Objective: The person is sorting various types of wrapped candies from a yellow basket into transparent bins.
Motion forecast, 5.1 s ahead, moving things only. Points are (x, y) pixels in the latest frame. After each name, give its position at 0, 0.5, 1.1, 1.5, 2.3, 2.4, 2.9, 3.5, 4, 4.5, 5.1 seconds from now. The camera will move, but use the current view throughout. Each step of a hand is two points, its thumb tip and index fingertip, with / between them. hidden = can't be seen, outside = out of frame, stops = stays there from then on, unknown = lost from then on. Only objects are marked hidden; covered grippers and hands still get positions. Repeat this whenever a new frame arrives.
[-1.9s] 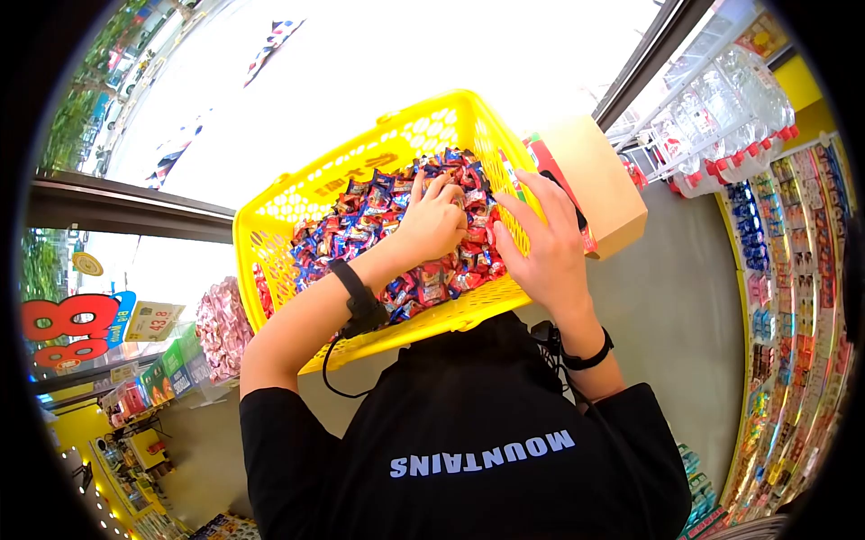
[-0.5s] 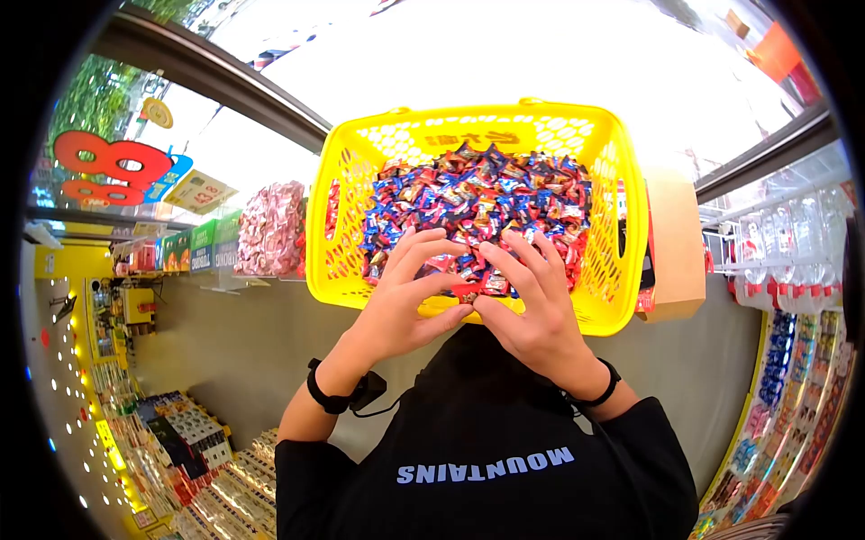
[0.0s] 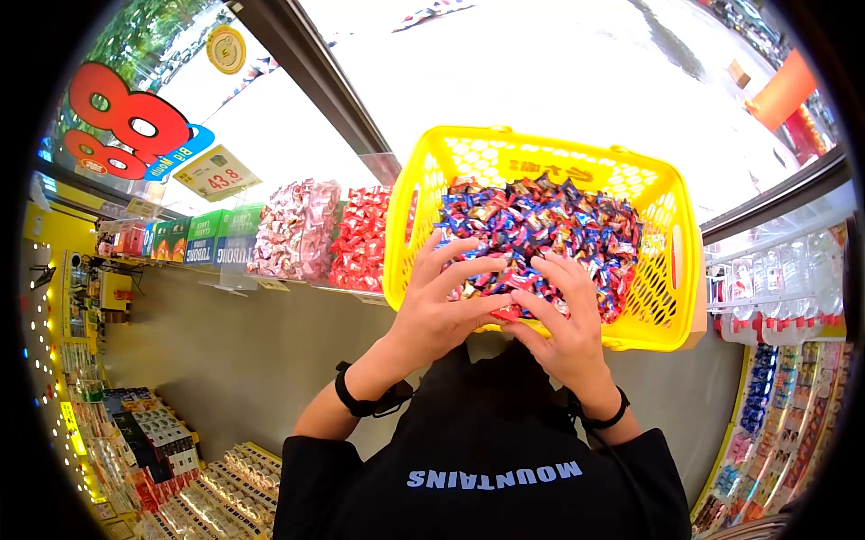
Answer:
red wrapped candy: (506, 313) (414, 285) (373, 252) hidden hidden hidden hidden hidden hidden hidden hidden
left hand: (496, 317)/(509, 299) (403, 289)/(400, 274) (374, 257)/(367, 253) (387, 278)/(387, 271) (441, 293)/(465, 260) (479, 297)/(510, 261) (612, 305)/(634, 272) (623, 287)/(636, 273) (600, 296)/(613, 281) (626, 278)/(623, 259) (649, 265)/(647, 260)
right hand: (510, 323)/(519, 293) (430, 283)/(426, 273) (441, 273)/(436, 263) (445, 272)/(440, 262) (523, 301)/(533, 280) (575, 306)/(587, 285) (663, 305)/(673, 285) (674, 290)/(693, 259) (676, 289)/(692, 260) (671, 289)/(691, 260) (665, 290)/(685, 261)

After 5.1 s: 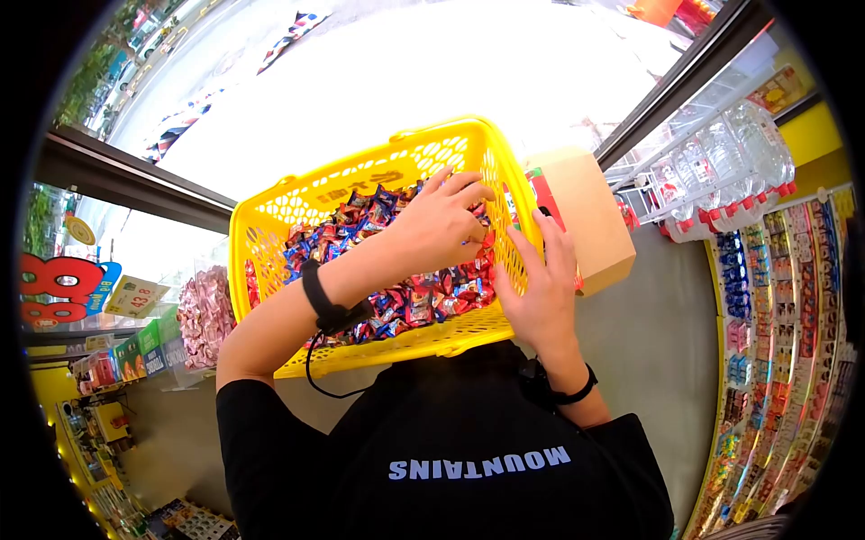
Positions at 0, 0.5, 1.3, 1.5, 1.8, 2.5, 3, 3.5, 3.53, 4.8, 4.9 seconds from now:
red wrapped candy: (484, 239) (457, 287) (364, 342) (296, 361) (223, 347) hidden hidden hidden hidden hidden hidden
left hand: (474, 246)/(472, 241) (436, 304)/(435, 299) (359, 348)/(352, 336) (293, 365)/(284, 354) (224, 350)/(215, 348) (205, 318)/(195, 304) (214, 330)/(200, 308) (269, 357)/(249, 322) (272, 357)/(252, 322) (471, 255)/(486, 228) (479, 275)/(486, 251)
right hand: (499, 268)/(511, 227) (461, 307)/(467, 282) (375, 344)/(373, 333) (309, 358)/(299, 351) (258, 360)/(248, 352) (265, 348)/(258, 337) (259, 344)/(244, 320) (273, 354)/(253, 328) (275, 355)/(256, 329) (494, 287)/(490, 258) (493, 287)/(490, 258)

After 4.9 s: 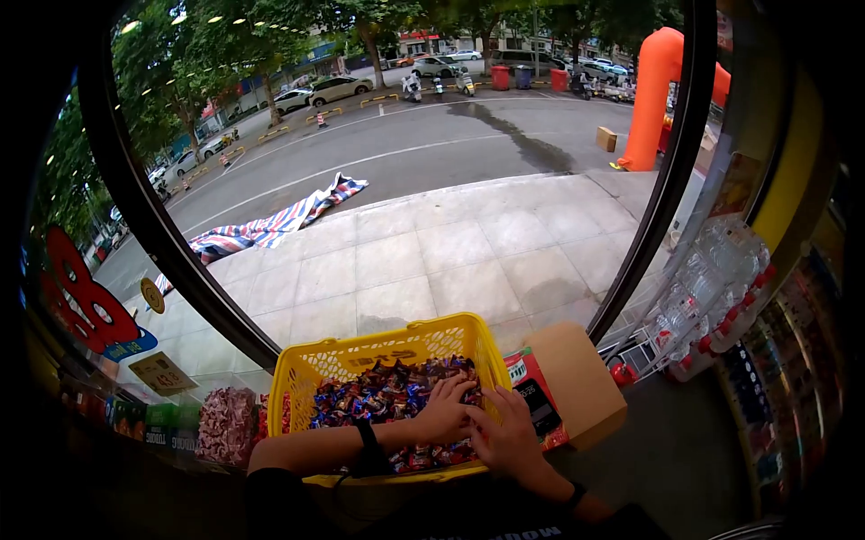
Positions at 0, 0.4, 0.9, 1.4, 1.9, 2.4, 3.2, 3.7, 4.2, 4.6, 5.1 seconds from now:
red wrapped candy: hidden hidden hidden (459, 417) (441, 430) (404, 459) (267, 468) (271, 431) hidden hidden hidden
left hand: (471, 431)/(478, 413) (478, 437)/(483, 414) (474, 425)/(477, 411) (449, 423)/(444, 416) (435, 436)/(429, 429) (392, 461)/(387, 453) (269, 473)/(264, 461) (268, 439)/(265, 428) (288, 409)/(284, 395) (266, 413)/(264, 396) (340, 454)/(340, 422)
right hand: (475, 432)/(471, 411) (476, 429)/(474, 411) (473, 432)/(471, 408) (475, 433)/(469, 408) (471, 434)/(470, 409) (412, 466)/(418, 457) (277, 472)/(268, 464) (273, 459)/(260, 448) (277, 457)/(265, 445) (287, 465)/(275, 451) (385, 471)/(374, 452)

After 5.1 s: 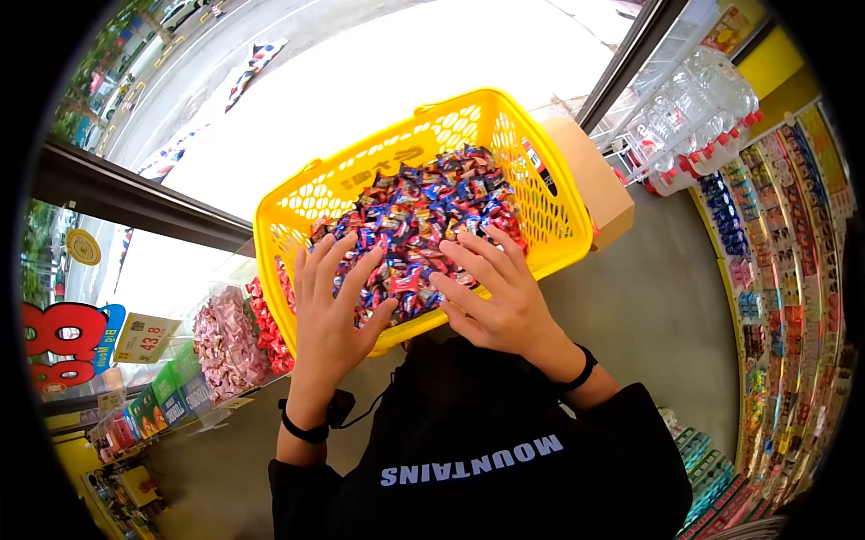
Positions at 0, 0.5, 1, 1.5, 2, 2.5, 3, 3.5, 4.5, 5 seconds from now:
red wrapped candy: hidden hidden hidden hidden (514, 256) (519, 222) (494, 274) (409, 333) (275, 321) hidden
left hand: (385, 301)/(375, 252) (476, 270)/(470, 222) (455, 281)/(455, 242) (512, 227)/(517, 195) (512, 255)/(515, 225) (502, 230)/(504, 219) (477, 285)/(478, 278) (409, 344)/(390, 331) (275, 327)/(269, 326) (312, 308)/(307, 303)
right hand: (454, 301)/(438, 277) (543, 243)/(536, 220) (527, 228)/(515, 210) (538, 212)/(535, 190) (536, 210)/(533, 188) (520, 226)/(526, 199) (504, 276)/(499, 264) (414, 327)/(409, 322) (295, 340)/(276, 322) (298, 337)/(278, 320)

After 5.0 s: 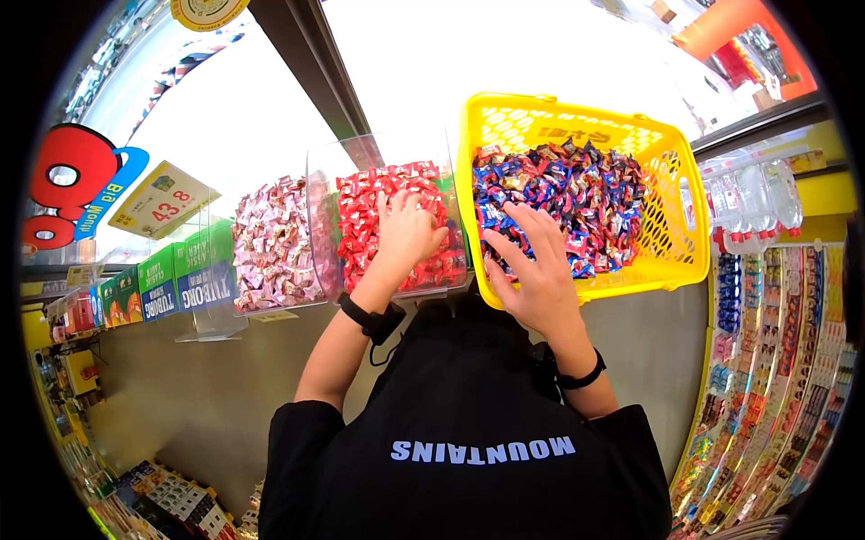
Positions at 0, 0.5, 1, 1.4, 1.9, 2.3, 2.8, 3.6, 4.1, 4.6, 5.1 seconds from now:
red wrapped candy: hidden hidden hidden hidden hidden hidden hidden (680, 270) (656, 284) (589, 303) (349, 255)
left hand: (442, 232)/(431, 225) (453, 227)/(455, 193) (501, 231)/(494, 192) (661, 246)/(676, 223) (641, 239)/(645, 224) (634, 235)/(631, 222) (662, 205)/(662, 199) (675, 275)/(673, 263) (654, 291)/(655, 281) (583, 318)/(573, 304) (345, 267)/(331, 256)
right hand: (495, 261)/(490, 234) (494, 269)/(493, 241) (615, 283)/(622, 258) (688, 258)/(697, 239) (688, 247)/(697, 230) (686, 247)/(693, 230) (689, 247)/(697, 232) (681, 268)/(686, 258) (660, 279)/(662, 271) (601, 293)/(597, 282) (538, 259)/(537, 244)

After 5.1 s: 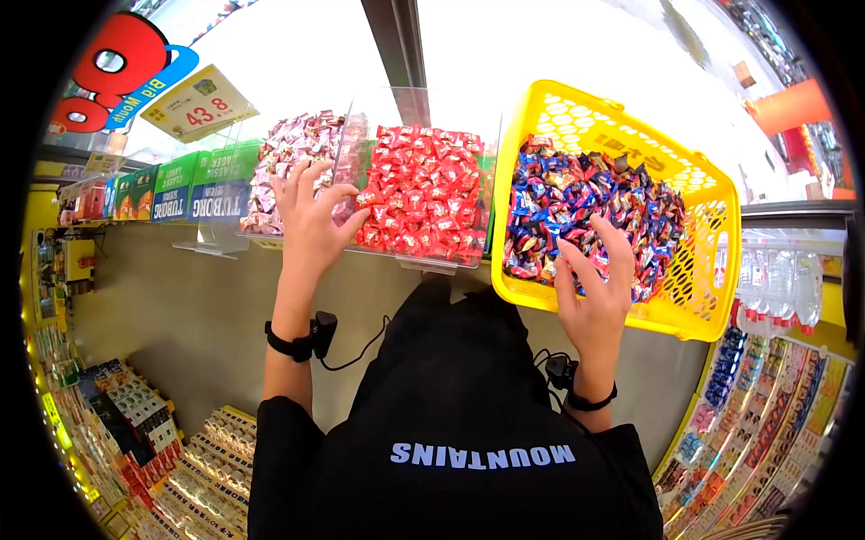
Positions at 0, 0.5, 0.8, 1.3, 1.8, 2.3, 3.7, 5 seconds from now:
red wrapped candy: (368, 200) (409, 237) (417, 239) hidden hidden hidden hidden hidden
red wrapped candy: hidden hidden hidden hidden hidden hidden (648, 292) (690, 294)
left hand: (360, 212)/(349, 196) (408, 251)/(411, 232) (412, 253)/(413, 232) (446, 242)/(465, 185) (447, 244)/(466, 187) (530, 230)/(554, 166) (644, 300)/(653, 283) (678, 292)/(692, 288)
right hand: (563, 260)/(567, 243) (572, 255)/(576, 237) (574, 253)/(579, 236) (579, 253)/(586, 237) (577, 249)/(588, 236) (592, 271)/(611, 247) (722, 294)/(730, 279) (686, 297)/(699, 287)

